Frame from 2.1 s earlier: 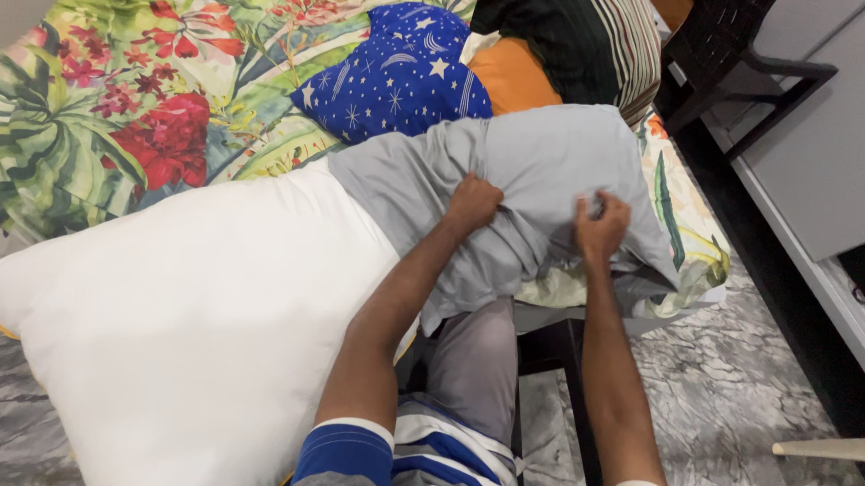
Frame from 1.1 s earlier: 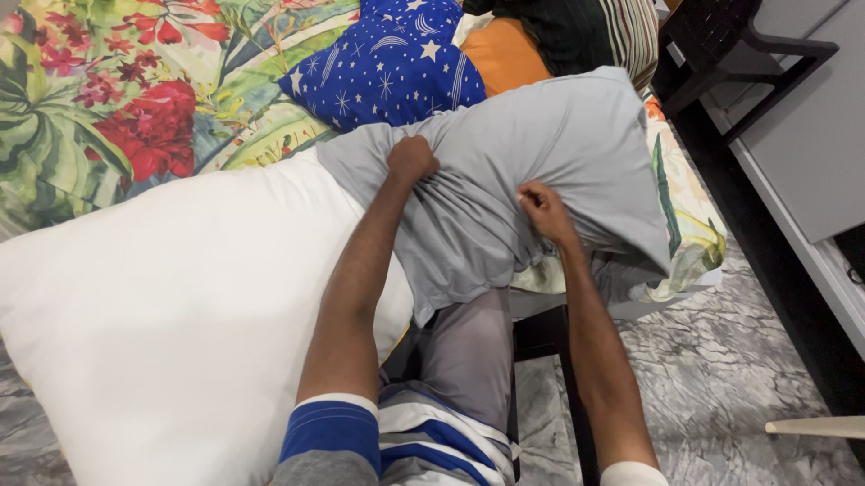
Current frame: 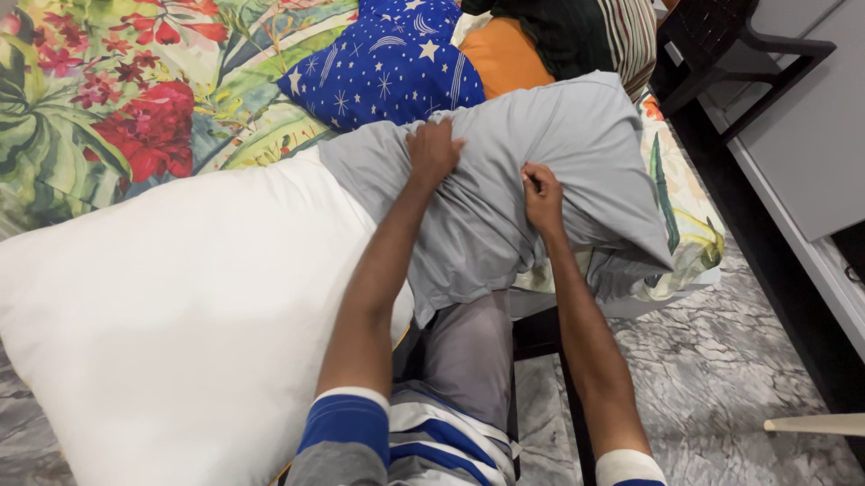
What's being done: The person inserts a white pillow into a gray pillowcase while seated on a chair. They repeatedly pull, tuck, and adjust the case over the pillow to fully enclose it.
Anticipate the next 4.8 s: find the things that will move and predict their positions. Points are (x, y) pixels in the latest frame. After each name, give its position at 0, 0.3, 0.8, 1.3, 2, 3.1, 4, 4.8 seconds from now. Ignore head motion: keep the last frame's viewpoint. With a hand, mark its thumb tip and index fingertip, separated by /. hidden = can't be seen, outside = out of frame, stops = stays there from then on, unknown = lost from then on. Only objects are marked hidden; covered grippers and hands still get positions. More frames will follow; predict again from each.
white pillow with yellow piping: (196, 300) (197, 302) (195, 304) (176, 297) (174, 298) (174, 296) (262, 303) (175, 302)
gray pillowcase: (500, 189) (500, 191) (497, 182) (496, 176) (499, 179) (496, 175) (481, 187) (485, 196)
left hand: (463, 141)/(448, 129) (454, 145)/(453, 147) (425, 158)/(419, 162) (381, 194)/(380, 154) (354, 164)/(361, 158) (383, 175)/(387, 165) (288, 172)/(298, 166) (375, 184)/(354, 166)
right hand: (524, 175)/(523, 172) (538, 175)/(532, 169) (564, 179)/(601, 169) (500, 183)/(527, 171) (406, 261)/(411, 251) (426, 262)/(437, 246) (394, 326)/(394, 308) (403, 241)/(419, 228)

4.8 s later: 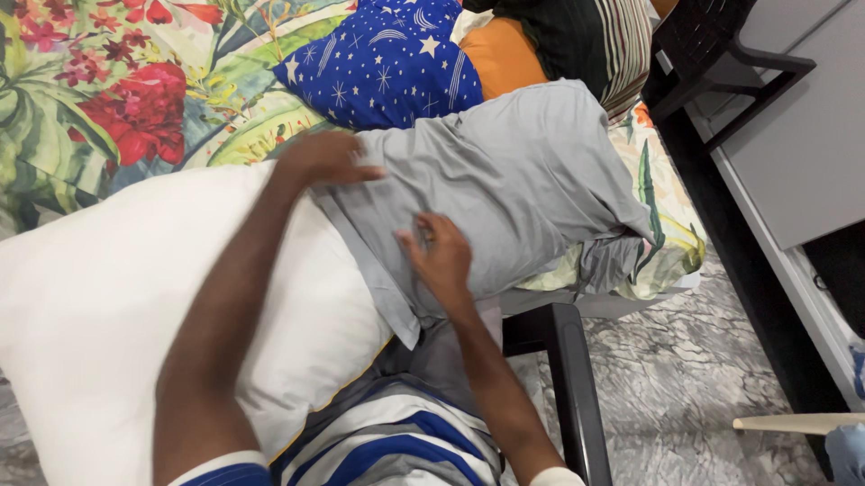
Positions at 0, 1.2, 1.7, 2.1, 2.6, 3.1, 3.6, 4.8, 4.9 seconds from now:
white pillow with yellow piping: (169, 290) (172, 293) (173, 303) (198, 282) (213, 258) (283, 265) (297, 272) (302, 282) (300, 282)
gray pillowcase: (487, 196) (482, 197) (484, 194) (531, 115) (509, 152) (519, 139) (527, 142) (511, 150) (508, 148)
left hand: (377, 178)/(355, 159) (378, 189)/(357, 158) (331, 186)/(321, 173) (321, 88)/(332, 70) (366, 132)/(371, 128) (337, 165)/(296, 128) (370, 142)/(363, 141) (349, 157)/(343, 147) (345, 155)/(342, 147)
right hand: (403, 237)/(419, 225) (516, 245)/(549, 249) (550, 210)/(536, 203) (594, 167)/(578, 167) (584, 162)/(593, 170) (410, 184)/(412, 176) (400, 150)/(418, 118) (417, 209)/(420, 199) (412, 206)/(414, 204)

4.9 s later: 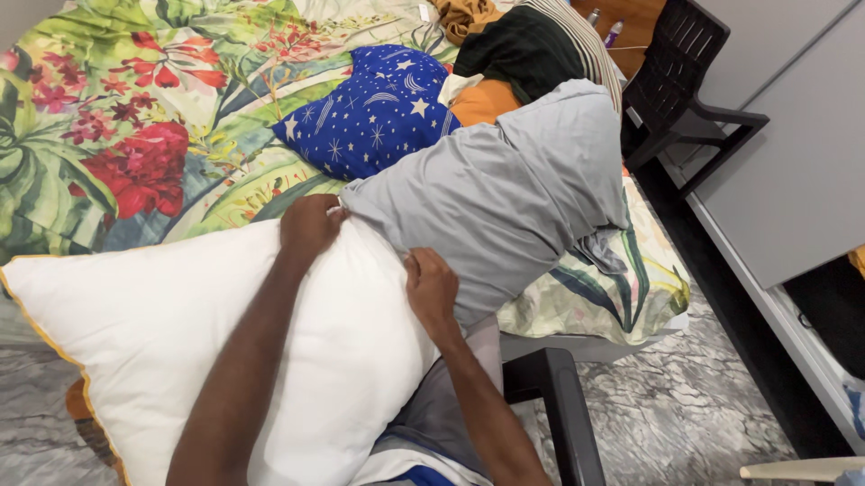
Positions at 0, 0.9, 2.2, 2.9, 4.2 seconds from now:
white pillow with yellow piping: (297, 337) (210, 325) (210, 349) (210, 338) (201, 351)
gray pillowcase: (493, 203) (487, 212) (484, 223) (483, 219) (478, 229)
left hand: (342, 213)/(338, 206) (364, 232)/(343, 174) (442, 249)/(444, 225) (427, 247)/(415, 237) (411, 255)/(408, 235)
right hand: (406, 259)/(408, 257) (432, 335)/(430, 323) (466, 266)/(471, 265) (475, 294)/(494, 279) (429, 281)/(434, 279)

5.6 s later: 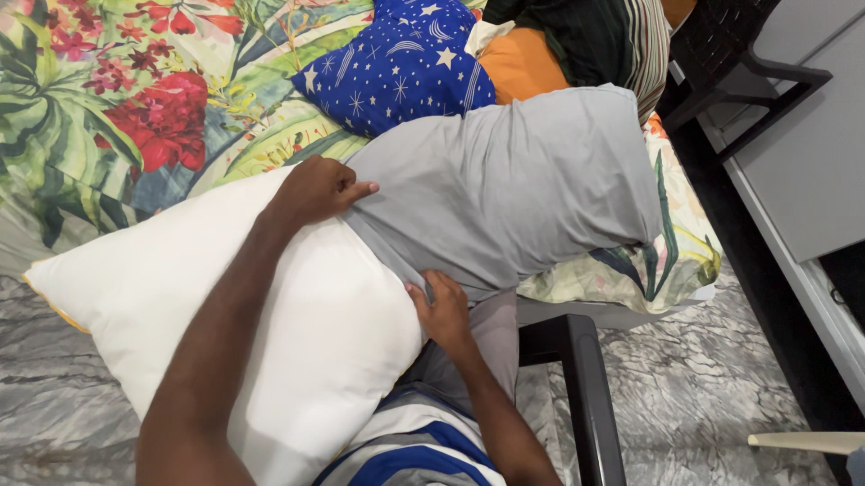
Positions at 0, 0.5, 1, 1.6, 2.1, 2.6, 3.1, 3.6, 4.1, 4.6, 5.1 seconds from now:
white pillow with yellow piping: (277, 317) (284, 325) (279, 332) (220, 307) (235, 307) (221, 303) (208, 300) (202, 295) (213, 300) (234, 311) (230, 315)
gray pillowcase: (500, 189) (498, 204) (486, 223) (504, 206) (512, 210) (513, 211) (514, 210) (512, 205) (511, 208) (520, 207) (512, 210)
left hand: (375, 189)/(337, 203) (374, 195)/(343, 206) (367, 195)/(338, 205) (432, 217)/(428, 178) (432, 215)/(428, 210) (423, 196)/(423, 194) (435, 206)/(415, 210) (429, 210)/(420, 206) (435, 225)/(414, 206) (480, 199)/(480, 191) (476, 196)/(482, 190)
right hand: (409, 284)/(423, 276) (398, 333)/(410, 329) (403, 377)/(422, 374) (449, 254)/(461, 241) (445, 261)/(452, 262) (447, 267)/(458, 259) (478, 288)/(479, 293) (498, 291)/(500, 303) (508, 274)/(521, 266) (506, 239)/(515, 235) (497, 242)/(499, 243)

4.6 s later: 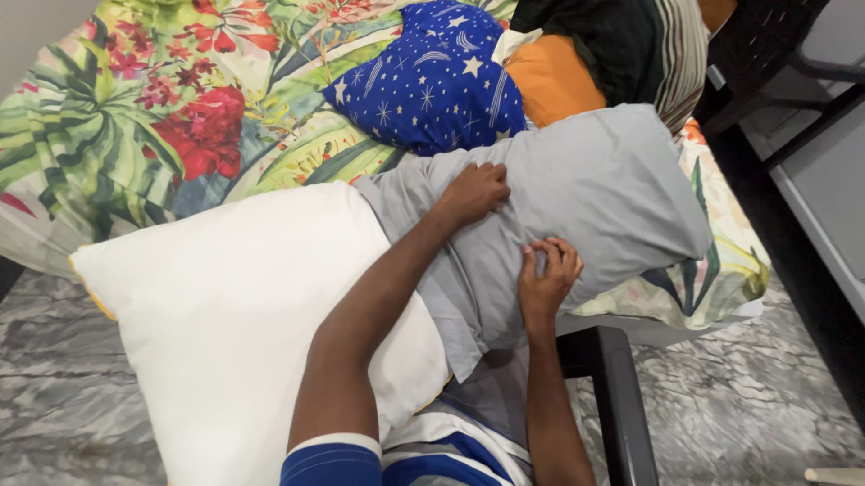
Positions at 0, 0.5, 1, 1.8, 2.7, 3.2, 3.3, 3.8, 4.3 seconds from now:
white pillow with yellow piping: (257, 317) (254, 320) (302, 321) (299, 320) (320, 316) (316, 320) (315, 326) (306, 342) (336, 342)
gray pillowcase: (541, 216) (532, 219) (536, 226) (536, 211) (522, 219) (517, 227) (515, 231) (533, 229) (557, 217)
left hand: (499, 208)/(500, 200) (496, 205)/(502, 199) (398, 197)/(366, 164) (335, 173)/(324, 174) (371, 179)/(363, 176) (366, 185)/(356, 181) (366, 190)/(356, 184) (418, 229)/(367, 196) (421, 205)/(412, 185)
right hand: (526, 249)/(535, 244) (517, 251)/(518, 253) (414, 287)/(428, 263) (336, 174)/(337, 163) (430, 343)/(438, 340) (433, 389)/(448, 382) (433, 397)/(453, 392) (553, 312)/(553, 314) (645, 213)/(635, 204)

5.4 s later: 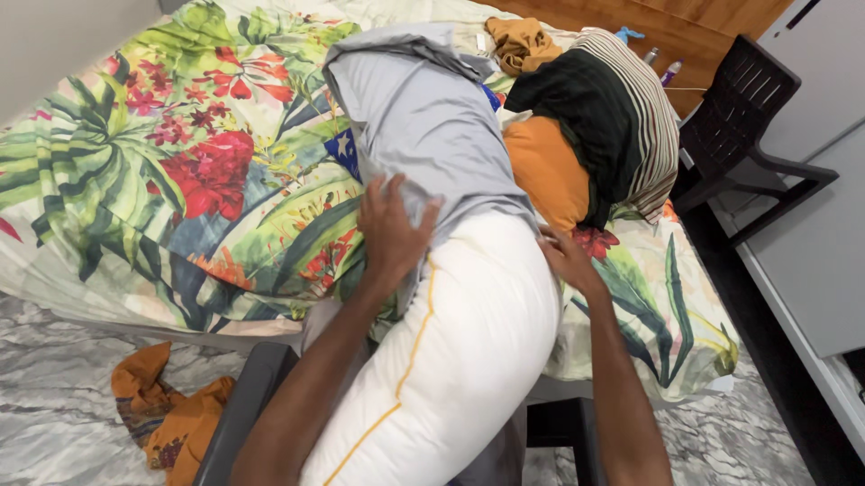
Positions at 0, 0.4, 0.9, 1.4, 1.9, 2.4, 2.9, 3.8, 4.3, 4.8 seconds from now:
white pillow with yellow piping: (453, 351) (470, 359) (456, 377) (431, 350) (457, 379) (471, 387) (472, 397) (468, 396) (471, 418) (478, 433)
gray pillowcase: (426, 135) (440, 134) (438, 149) (430, 133) (410, 151) (419, 158) (424, 164) (426, 171) (423, 183) (424, 196)
left hand: (434, 207)/(403, 177) (478, 224)/(482, 224) (446, 240)/(452, 236) (425, 190)/(422, 195) (435, 256)/(408, 223) (499, 257)/(506, 255) (500, 317)/(497, 316) (380, 263)/(383, 248) (375, 343)/(384, 323) (372, 368)/(377, 354)
right hand: (539, 242)/(541, 228) (554, 266)/(553, 261) (576, 311)/(568, 302) (541, 278)/(549, 270) (508, 271)/(549, 252) (523, 288)/(547, 274) (533, 293)/(537, 287) (540, 322)/(547, 311) (542, 328)/(535, 316) (543, 355)/(544, 350)

